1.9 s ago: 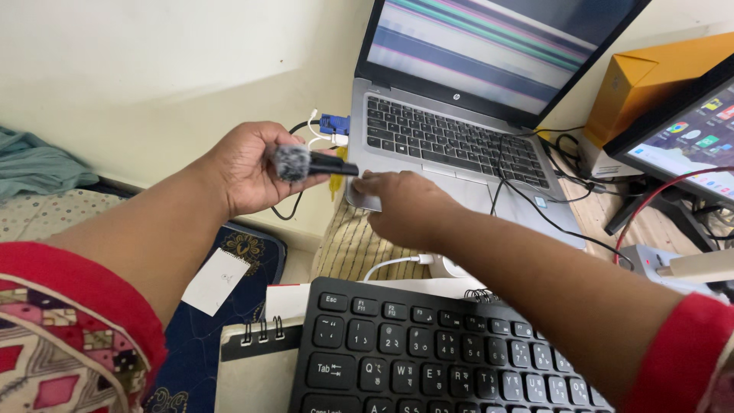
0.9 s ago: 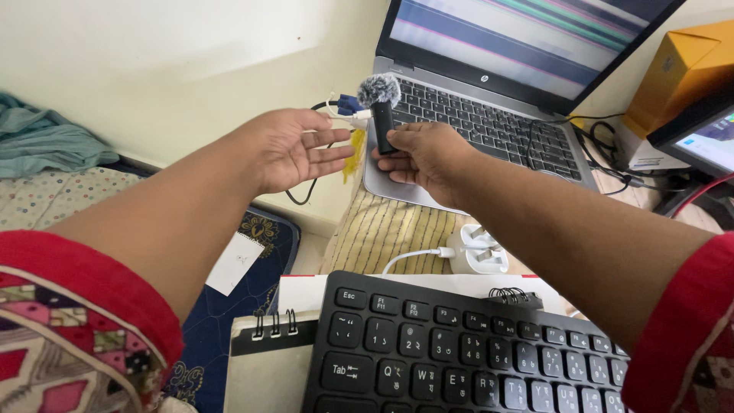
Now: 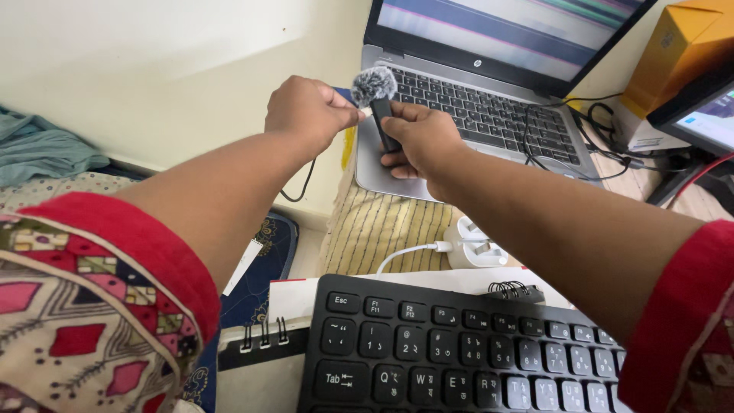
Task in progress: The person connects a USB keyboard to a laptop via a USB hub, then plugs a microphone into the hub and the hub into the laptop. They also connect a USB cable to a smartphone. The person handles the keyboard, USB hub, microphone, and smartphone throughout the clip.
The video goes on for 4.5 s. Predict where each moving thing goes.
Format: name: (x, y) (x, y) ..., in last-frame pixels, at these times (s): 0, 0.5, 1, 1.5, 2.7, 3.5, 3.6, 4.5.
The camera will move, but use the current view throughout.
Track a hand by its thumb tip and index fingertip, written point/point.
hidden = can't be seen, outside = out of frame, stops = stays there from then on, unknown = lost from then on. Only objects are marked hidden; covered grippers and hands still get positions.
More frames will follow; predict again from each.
small black microphone with furry windscreen: (381, 107) (382, 117) (380, 120) (378, 118) (361, 123) stops
short white charging cable: (360, 114) (365, 125) (356, 127) (354, 126) (323, 120) stops
black USB hub: hidden hidden hidden hidden (604, 284) (597, 280) (592, 281) (571, 271)
small black wireless receiver: hidden hidden hidden hidden (684, 335) (640, 314) (652, 323) (704, 296)
small grey USB adapter: hidden hidden hidden hidden (663, 321) (626, 305) (631, 313) (667, 290)
left hand: (362, 117)/(347, 120) (369, 128)/(351, 132) (357, 135)/(347, 129) (349, 124)/(340, 127) (535, 190)/(541, 189) (550, 287)/(551, 256) (544, 283)/(546, 257) (601, 241)/(576, 221)
right hand: (384, 122)/(381, 111) (386, 129)/(384, 122) (379, 156)/(401, 113) (384, 155)/(407, 110) (660, 209)/(650, 192) (622, 323)/(622, 304) (632, 327)/(627, 308) (656, 281)/(647, 270)

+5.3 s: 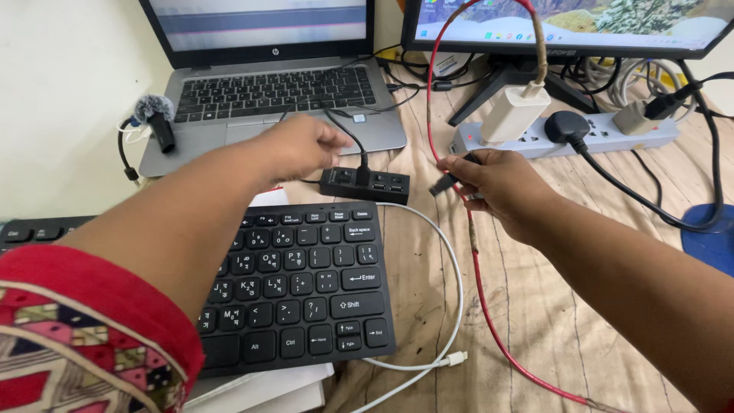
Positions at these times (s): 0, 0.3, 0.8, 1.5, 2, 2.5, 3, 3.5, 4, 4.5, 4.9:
small black wireless receiver: (462, 168) (456, 185) (437, 181) hidden hidden hidden (401, 217) (398, 251) (404, 219) (401, 260) (396, 266)
small grey USB adapter: (442, 185) (453, 204) hidden hidden hidden hidden hidden hidden hidden hidden hidden
black compact keyboard: (218, 289) (218, 289) (218, 289) (218, 289) (218, 289) (218, 289) (194, 297) (206, 307) (189, 279) (177, 299) (169, 302)
left hand: (340, 163)/(356, 143) (336, 190)/(340, 166) (331, 202)/(339, 166) (336, 202)/(340, 171) (348, 172)/(346, 173) (344, 162)/(339, 162) (2, 212)/(3, 207) (30, 279)/(45, 288) outside/(26, 247) outside/(29, 248) outside/(15, 249)
right hand: (452, 160)/(441, 171) (443, 163)/(435, 169) (420, 196)/(411, 189) (368, 179)/(376, 177) (377, 180)/(386, 172) (407, 182)/(417, 167) (370, 203)/(369, 229) (391, 209)/(386, 241) (414, 160)/(409, 189) (418, 195)/(416, 223) (417, 197)/(416, 226)

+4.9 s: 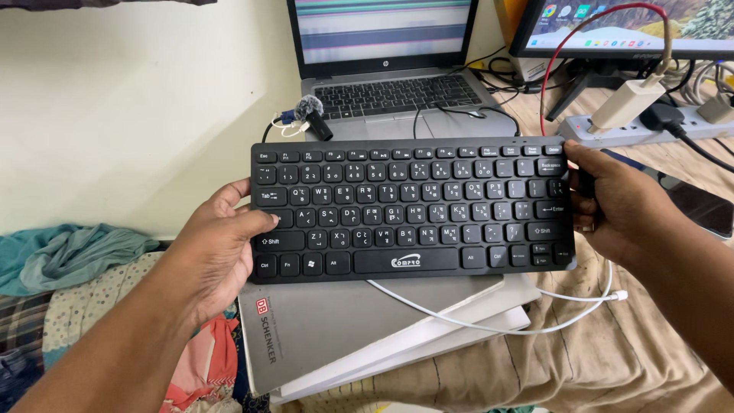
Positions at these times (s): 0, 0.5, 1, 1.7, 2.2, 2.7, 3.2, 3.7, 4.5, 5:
small black wireless receiver: (584, 182) (582, 184) (579, 188) hidden hidden (575, 180) (571, 127) (573, 113) (562, 121) (591, 92)
small grey USB adapter: hidden hidden hidden hidden hidden (572, 199) (544, 138) (556, 132) (549, 124) (562, 108)
black compact keyboard: (411, 209) (412, 209) (409, 214) (405, 214) (406, 218) (381, 237) (403, 215) stops
left hand: (275, 219)/(272, 182) (277, 216)/(278, 184) (275, 216)/(278, 184) (269, 217)/(272, 188) (275, 212)/(277, 199) (253, 200)/(226, 187) (501, 119)/(495, 102) (565, 145)/(544, 129) (558, 121)/(544, 120) (569, 115)/(561, 110)
right hand: (572, 147)/(574, 168) (568, 150)/(572, 171) (565, 153)/(571, 176) (564, 153)/(565, 172) (557, 160)/(553, 179) (564, 164)/(550, 162) (571, 128)/(557, 114) (575, 114)/(548, 102) (559, 119)/(550, 115) (602, 76)/(593, 83)

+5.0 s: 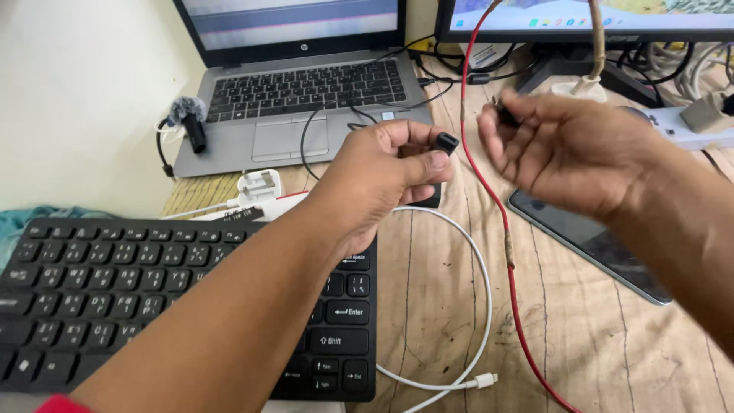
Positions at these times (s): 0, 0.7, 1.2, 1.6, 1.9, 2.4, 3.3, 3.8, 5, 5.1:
black USB hub: (424, 197) (424, 197) (424, 197) (424, 197) (424, 197) (424, 197) (424, 197) (424, 197) (400, 190) (400, 189)
small black wireless receiver: (506, 114) (488, 127) (482, 142) (477, 137) (477, 136) (479, 125) (464, 147) (480, 108) (466, 150) (460, 154)
small grey USB adapter: (445, 143) (455, 145) (459, 155) (455, 145) (456, 147) (450, 137) (436, 171) (460, 134) (448, 178) (444, 180)
left hand: (447, 155)/(449, 143) (455, 160)/(460, 146) (453, 168)/(452, 153) (455, 151)/(451, 141) (455, 150)/(450, 142) (440, 135)/(441, 136) (422, 183)/(418, 178) (460, 150)/(454, 142) (430, 246)/(435, 244) (430, 254)/(433, 252)
right hand: (521, 93)/(509, 102) (502, 114)/(484, 109) (496, 129)/(479, 130) (488, 116)/(471, 119) (483, 124)/(466, 125) (481, 132)/(468, 113) (458, 159)/(456, 133) (484, 116)/(474, 114) (457, 164)/(453, 143) (447, 167)/(447, 151)

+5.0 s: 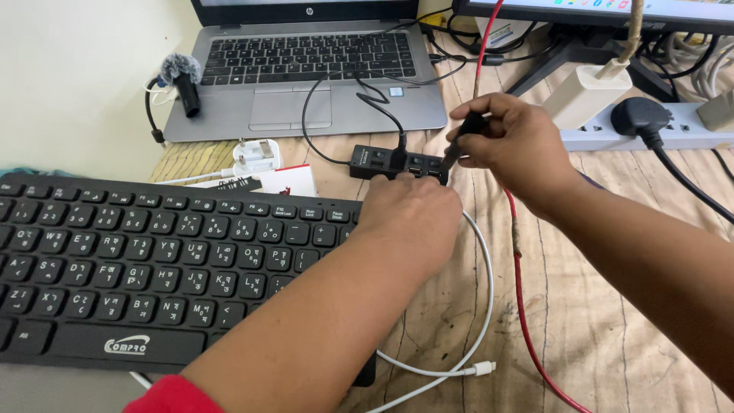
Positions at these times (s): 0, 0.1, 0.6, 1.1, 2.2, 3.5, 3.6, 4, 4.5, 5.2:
small black wireless receiver: (471, 125) (464, 130) (451, 154) stops
small grey USB adapter: (451, 155) (446, 157) (443, 175) stops
black smartphone: (589, 181) (589, 181) (589, 181) (589, 181) (589, 181) (589, 181) (589, 181) (589, 181) (589, 181) (607, 214)
left hand: (429, 224)/(433, 223) (429, 233)/(431, 231) (431, 238)/(428, 224) (430, 233)/(427, 228) (424, 229)/(421, 203) (423, 231)/(423, 217) (424, 232)/(423, 218) (423, 233)/(425, 229) (420, 237)/(420, 223) (469, 229)/(469, 235)
right hand: (461, 140)/(457, 118) (451, 143)/(450, 126) (442, 170)/(438, 153) (440, 175)/(436, 156) (467, 183)/(459, 168) (485, 177)/(460, 149) (487, 176)/(460, 148) (487, 179)/(473, 146) (482, 195)/(468, 132) (593, 240)/(623, 192)

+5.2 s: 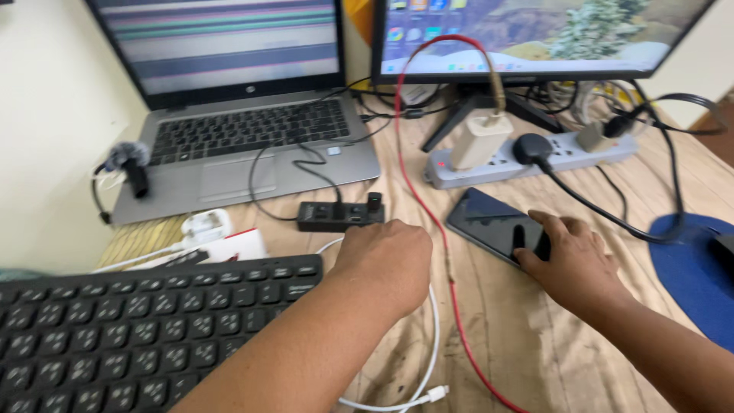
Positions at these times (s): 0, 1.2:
black smartphone: (513, 233) (566, 213)
left hand: (402, 266)/(406, 270) (488, 224)/(505, 221)
right hand: (517, 255)/(532, 211) (533, 276)/(594, 236)

